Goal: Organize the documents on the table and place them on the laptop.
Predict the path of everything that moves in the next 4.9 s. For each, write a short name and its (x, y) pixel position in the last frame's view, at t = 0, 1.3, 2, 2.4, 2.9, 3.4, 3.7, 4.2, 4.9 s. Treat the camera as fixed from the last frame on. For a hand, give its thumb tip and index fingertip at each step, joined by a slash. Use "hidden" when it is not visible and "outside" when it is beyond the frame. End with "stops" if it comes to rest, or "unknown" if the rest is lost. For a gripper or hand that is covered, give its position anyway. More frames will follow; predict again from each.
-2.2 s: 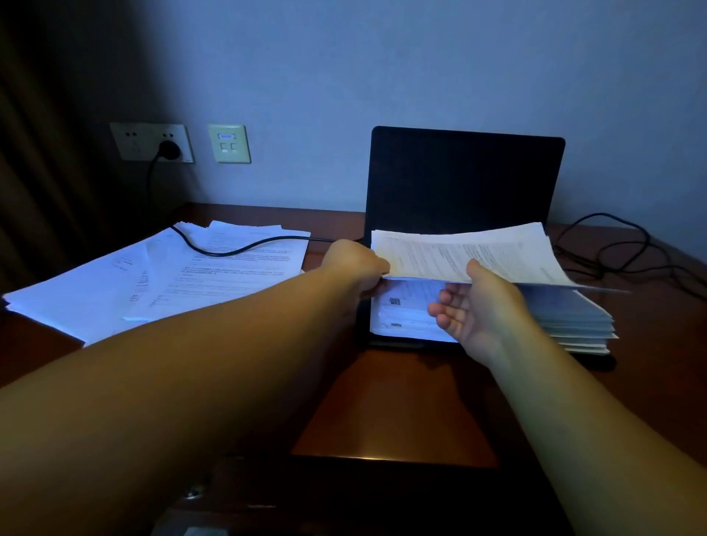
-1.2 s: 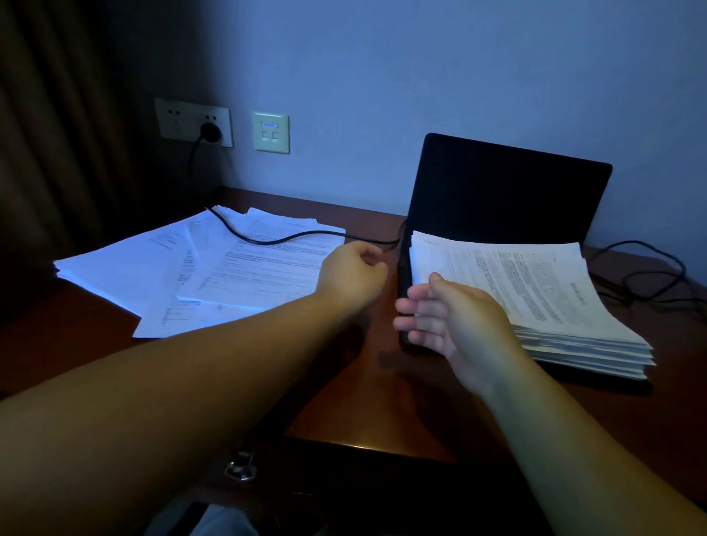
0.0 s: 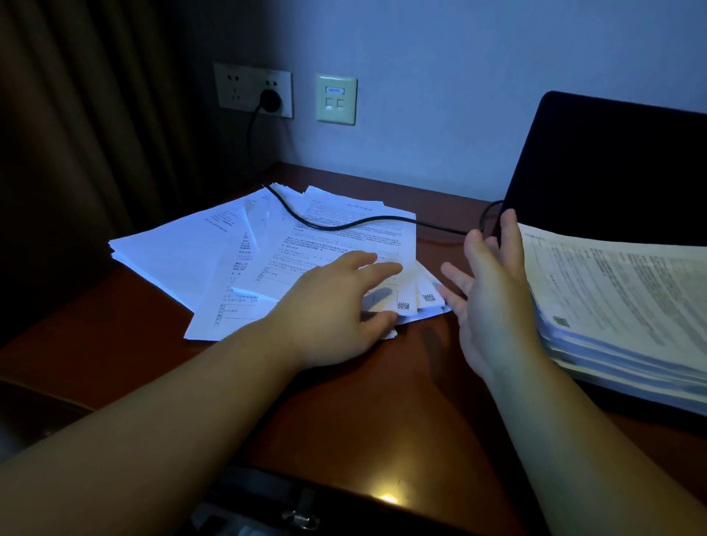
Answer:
loose bunch of printed documents: (331, 254) (335, 256) (359, 257) (350, 238) (385, 248) (402, 245) (400, 251) (408, 268) (409, 284)
left hand: (397, 309)/(403, 255) (380, 291)/(386, 269) (350, 286)/(374, 283) (349, 278)/(332, 201) (342, 293)/(362, 204) (345, 261)/(331, 229) (309, 227)/(314, 221) (296, 228)/(300, 220) (296, 319)/(309, 271)
right hand: (471, 229)/(510, 206) (443, 279)/(426, 254) (424, 298)/(412, 267) (433, 257)/(430, 262) (362, 191)/(352, 180) (470, 253)/(522, 210) (497, 253)/(495, 247) (517, 257)/(505, 241) (595, 238)/(581, 218)

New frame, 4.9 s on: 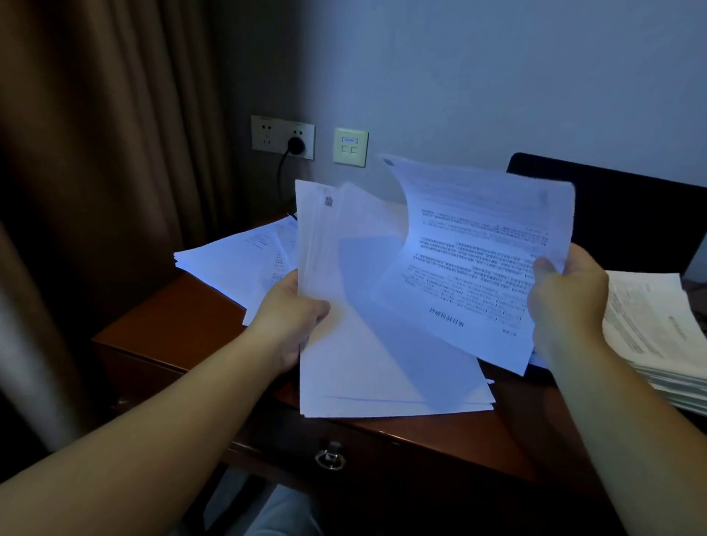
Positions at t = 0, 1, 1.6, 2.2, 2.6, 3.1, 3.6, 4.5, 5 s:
loose bunch of printed documents: (409, 293) (379, 325) (377, 313) (392, 301) (399, 303) (417, 317) (419, 348) (410, 319) (421, 310)
left hand: (324, 315)/(334, 279) (317, 292)/(322, 270) (318, 286)/(326, 273) (323, 293)/(315, 264) (317, 283)/(316, 265) (318, 307)/(326, 284) (314, 326)/(322, 299) (303, 266)/(316, 274) (301, 268)/(302, 262)
right hand: (541, 259)/(529, 244) (368, 282)/(350, 289) (345, 269)/(361, 251) (450, 274)/(455, 264) (481, 289)/(481, 276) (518, 287)/(516, 282) (505, 320)/(498, 310) (498, 294)/(493, 276) (546, 298)/(554, 273)

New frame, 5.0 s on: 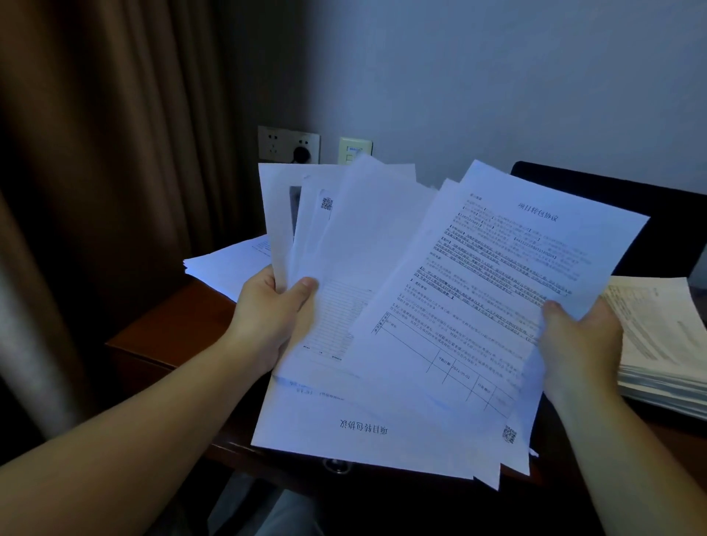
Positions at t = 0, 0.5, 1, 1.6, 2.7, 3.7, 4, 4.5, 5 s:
loose bunch of printed documents: (425, 315) (422, 325) (419, 312) (402, 313) (406, 313) (395, 313) (384, 306) (374, 317) (366, 326)
left hand: (308, 274)/(309, 268) (312, 282)/(311, 269) (314, 288)/(312, 274) (307, 281)/(302, 272) (326, 294)/(318, 272) (309, 290)/(311, 274) (309, 289)/(312, 274) (304, 286)/(311, 277) (315, 278)/(324, 257)
right hand: (549, 304)/(556, 279) (520, 310)/(528, 283) (516, 299)/(524, 285) (501, 299)/(505, 275) (525, 295)/(544, 276) (462, 209)/(455, 209) (462, 170)/(448, 179) (451, 180)/(408, 196) (378, 269)/(325, 277)

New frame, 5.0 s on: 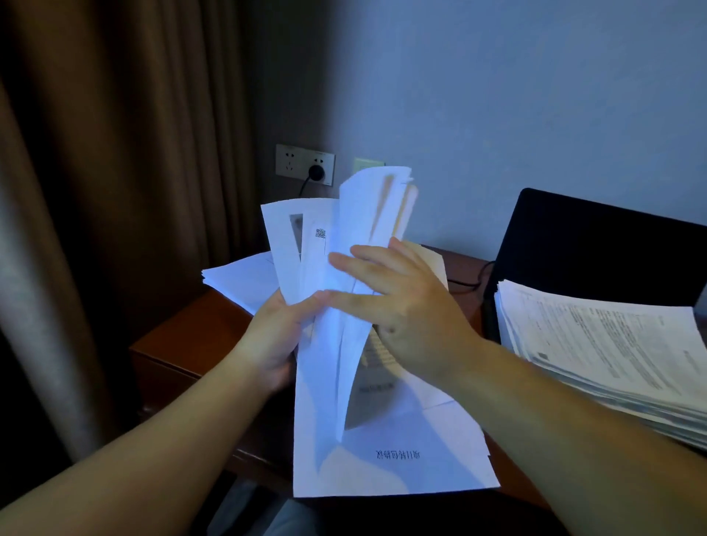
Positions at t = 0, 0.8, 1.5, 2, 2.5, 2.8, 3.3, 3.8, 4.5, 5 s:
loose bunch of printed documents: (376, 343) (381, 371) (374, 393) (383, 330) (389, 329) (403, 346) (400, 371) (403, 343) (420, 334) (433, 319)
left hand: (328, 294)/(337, 275) (349, 319)/(367, 297) unknown
right hand: (390, 290)/(339, 294) (362, 336)/(347, 337) (412, 297)/(398, 293) (466, 280)/(448, 278) (473, 306)/(465, 293) (490, 315)/(483, 310) (474, 344)/(476, 327) (490, 330)/(487, 317) (497, 303)/(496, 292) (546, 317)/(561, 304)

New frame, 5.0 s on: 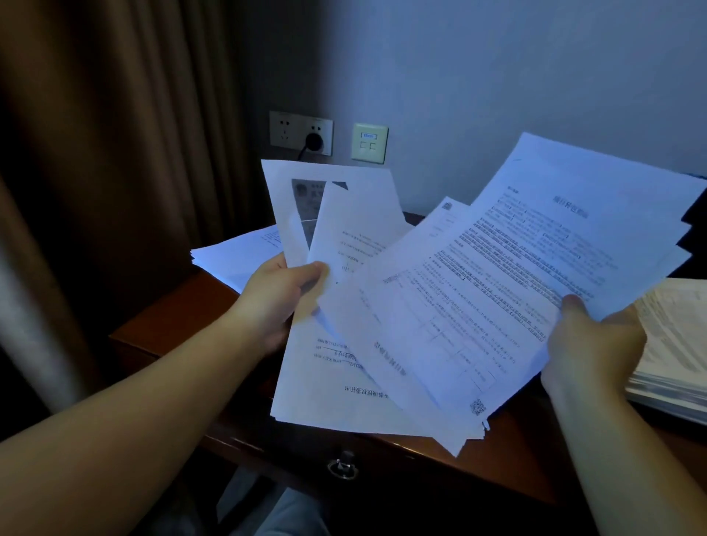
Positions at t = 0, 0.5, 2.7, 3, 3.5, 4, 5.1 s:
loose bunch of printed documents: (442, 298) (433, 303) (429, 278) (428, 282) (421, 306) (416, 319) (411, 339)
left hand: (321, 269)/(335, 261) (340, 260)/(343, 259) (348, 312)/(338, 282) (321, 301)/(326, 276) (308, 273)/(317, 258) (330, 228)/(338, 234) (294, 238)/(311, 244)
right hand: (571, 295)/(588, 280) (530, 289)/(542, 268) (514, 278)/(526, 273) (529, 267)/(534, 254) (507, 272)/(500, 258) (495, 269)/(483, 256) (469, 285)/(452, 277)

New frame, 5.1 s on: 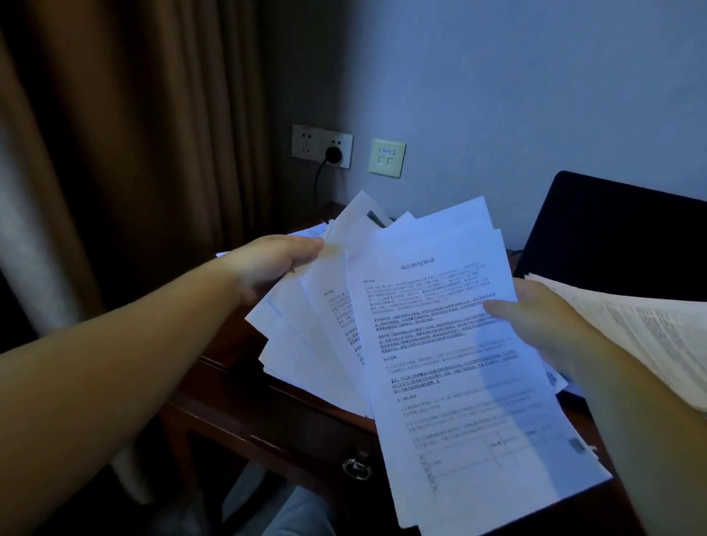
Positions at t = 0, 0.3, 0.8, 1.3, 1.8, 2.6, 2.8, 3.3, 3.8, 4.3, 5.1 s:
loose bunch of printed documents: (425, 348) (410, 367) (413, 358) (399, 352) (403, 355) (406, 379) (401, 353) (447, 227) (459, 240) (454, 248) (481, 215)
left hand: (318, 247)/(333, 252) (307, 258)/(322, 258) (286, 270)/(310, 256) (325, 311)/(333, 291) (313, 332)/(330, 304) (344, 320)/(350, 302) (348, 312)/(353, 288) (383, 178)/(382, 168) (410, 204)/(400, 193) (406, 183)/(369, 149) (400, 218)/(386, 198)
right hand: (482, 298)/(466, 290) (453, 323)/(440, 307) (465, 312)/(454, 294) (460, 320)/(455, 305) (466, 315)/(454, 298) (451, 315)/(447, 290) (455, 305)/(470, 272) (529, 227)/(539, 205) (532, 238)/(540, 216) (523, 239)/(531, 232) (549, 234)/(553, 216)

